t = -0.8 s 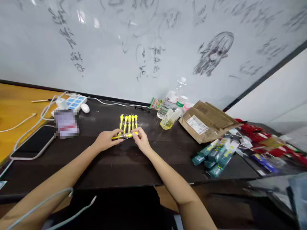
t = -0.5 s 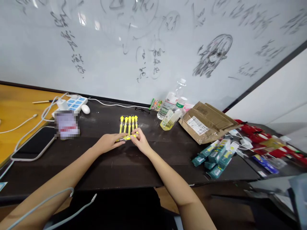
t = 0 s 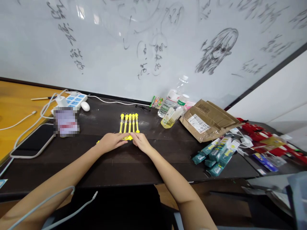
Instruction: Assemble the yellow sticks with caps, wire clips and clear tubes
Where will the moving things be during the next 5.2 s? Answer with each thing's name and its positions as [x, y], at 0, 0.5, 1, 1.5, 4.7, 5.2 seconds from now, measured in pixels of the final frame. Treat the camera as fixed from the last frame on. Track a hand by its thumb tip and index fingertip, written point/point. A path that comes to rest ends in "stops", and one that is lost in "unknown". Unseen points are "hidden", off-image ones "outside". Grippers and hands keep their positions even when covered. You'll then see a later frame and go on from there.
right hand: [160, 129]/[164, 138] [159, 133]/[161, 134] [160, 131]/[161, 130] [162, 133]/[163, 132] [220, 136]/[217, 114] [163, 136]/[163, 139]

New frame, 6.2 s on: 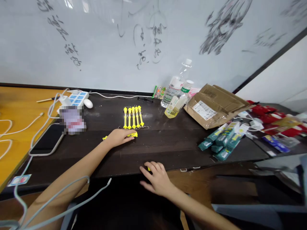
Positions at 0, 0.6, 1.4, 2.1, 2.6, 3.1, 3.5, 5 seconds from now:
yellow plastic stick: [121, 136] [121, 136] [126, 134] [123, 135] [124, 135] [127, 136] [126, 142] [124, 144]
small yellow cap: [149, 169] [148, 151] [148, 131] [150, 131] stops
flanged yellow end cap: [135, 135] [135, 135] [139, 136] [136, 136] [136, 131] [136, 127] stops
wire hook: hidden hidden [108, 135] [105, 139] hidden hidden hidden [121, 158]
left hand: [163, 133]/[165, 128] [163, 134]/[165, 128] [163, 132]/[164, 129] [164, 131]/[163, 129] [162, 128]/[164, 122] [164, 127]/[165, 121] unknown
right hand: [171, 175]/[170, 162] [179, 120]/[179, 120] [175, 126]/[176, 125] [167, 126]/[167, 128] [165, 127]/[167, 122] [165, 124]/[169, 126] [166, 126]/[166, 129] [164, 126]/[165, 125]

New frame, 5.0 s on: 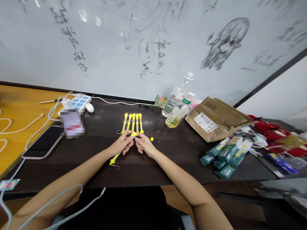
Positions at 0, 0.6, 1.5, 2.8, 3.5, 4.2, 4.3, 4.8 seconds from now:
yellow plastic stick: [121, 151] [119, 152] [120, 153] [126, 147] [117, 150] [119, 150] [119, 151] [125, 146]
flanged yellow end cap: [134, 134] [134, 137] [135, 138] [136, 142] [126, 130] [131, 133] [133, 134] [143, 134]
clear tube: hidden hidden hidden hidden [120, 143] [123, 144] [124, 145] [131, 142]
wire hook: [116, 167] [112, 168] [111, 168] [109, 164] [109, 174] [113, 169] [114, 168] [114, 160]
left hand: [164, 133]/[163, 132] [165, 136]/[167, 130] [165, 138]/[167, 134] [166, 141]/[170, 135] [155, 128]/[158, 120] [160, 131]/[161, 122] [161, 133]/[162, 123] [161, 132]/[164, 126]
right hand: [164, 135]/[164, 134] [164, 134]/[162, 133] [163, 136]/[161, 134] [165, 141]/[166, 139] [159, 144]/[154, 145] [164, 136]/[165, 133] [166, 134]/[166, 130] [171, 128]/[171, 128]

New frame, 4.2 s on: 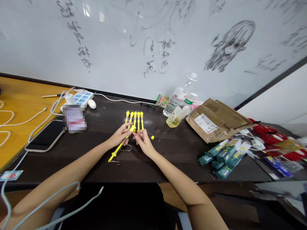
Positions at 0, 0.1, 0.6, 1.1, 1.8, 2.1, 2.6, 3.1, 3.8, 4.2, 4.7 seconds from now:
yellow plastic stick: [120, 145] [121, 146] [127, 141] [134, 133] [132, 132] [132, 131] [133, 131] [133, 132] [133, 132] [132, 125] [138, 129]
flanged yellow end cap: [133, 128] [135, 129] [144, 131] [149, 128] [146, 130] [146, 128] [148, 129] [150, 129] [151, 130] [149, 131] [139, 138]
clear tube: [125, 139] [126, 140] [133, 137] [139, 131] [137, 131] [137, 130] [138, 131] [138, 131] [138, 131] [137, 122] [143, 125]
wire hook: [115, 162] [116, 162] [115, 154] hidden hidden hidden hidden hidden hidden hidden hidden
left hand: [162, 128]/[163, 120] [163, 130]/[164, 120] [163, 129]/[165, 124] [157, 121]/[165, 126] [161, 131]/[161, 129] [160, 130]/[160, 128] [160, 131]/[160, 128] [159, 131]/[159, 129] [159, 131]/[159, 128] [158, 126]/[157, 124] [164, 135]/[164, 124]
right hand: [165, 132]/[166, 130] [167, 131]/[167, 127] [173, 126]/[172, 125] [179, 123]/[179, 123] [175, 126]/[174, 125] [177, 124]/[176, 124] [179, 125]/[178, 124] [180, 123]/[179, 124] [181, 124]/[180, 124] [178, 125]/[179, 125] [168, 132]/[170, 132]

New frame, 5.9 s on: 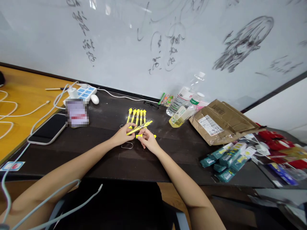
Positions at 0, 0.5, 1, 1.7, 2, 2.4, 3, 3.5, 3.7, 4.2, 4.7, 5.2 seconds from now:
yellow plastic stick: [140, 128] [139, 127] [137, 124] [139, 126] [140, 126] [145, 128] [142, 132] [143, 131] [143, 132] [141, 136] [146, 130] [150, 128]
flanged yellow end cap: [139, 136] [142, 138] [163, 136] stops
clear tube: [145, 125] [144, 124] [143, 120] [145, 123] [147, 124] [150, 127] [151, 126] [152, 127] [152, 128] [151, 134] [155, 130] [158, 125]
left hand: [165, 133]/[166, 123] [165, 132]/[165, 123] [164, 127]/[163, 122] [164, 128]/[164, 124] [165, 129]/[166, 125] [168, 130]/[169, 129] [167, 132]/[171, 132] [165, 130]/[168, 128] [164, 128]/[168, 128] [157, 117]/[163, 121] [161, 120]/[165, 126] [170, 130]/[166, 136]
right hand: [168, 132]/[170, 131] [165, 135]/[165, 133] [189, 135]/[188, 135] [191, 137]/[188, 133] [194, 125]/[190, 122] [173, 130]/[169, 127] [178, 126]/[173, 126] [178, 126]/[174, 125] [177, 128]/[174, 125] [170, 133]/[170, 130] [176, 127]/[176, 125] [181, 124]/[177, 124]

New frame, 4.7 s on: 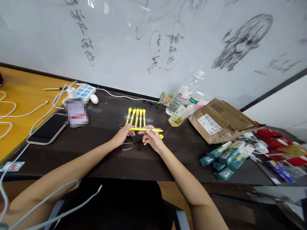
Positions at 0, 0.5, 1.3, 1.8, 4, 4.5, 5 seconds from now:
yellow plastic stick: [145, 130] [150, 128] [149, 130] [140, 128] [132, 133] stops
clear tube: [154, 130] [158, 124] [160, 122] [168, 121] [144, 118] stops
left hand: [161, 119]/[164, 125] [169, 129]/[166, 136] [170, 133]/[168, 137] [167, 127]/[163, 133] [165, 131]/[167, 129] [164, 132]/[166, 129] [165, 128]/[165, 134]
right hand: [176, 126]/[175, 124] [180, 123]/[176, 124] [187, 121]/[182, 123] [203, 109]/[199, 110] [171, 128]/[169, 128] [170, 128]/[170, 129] [169, 129]/[168, 127]

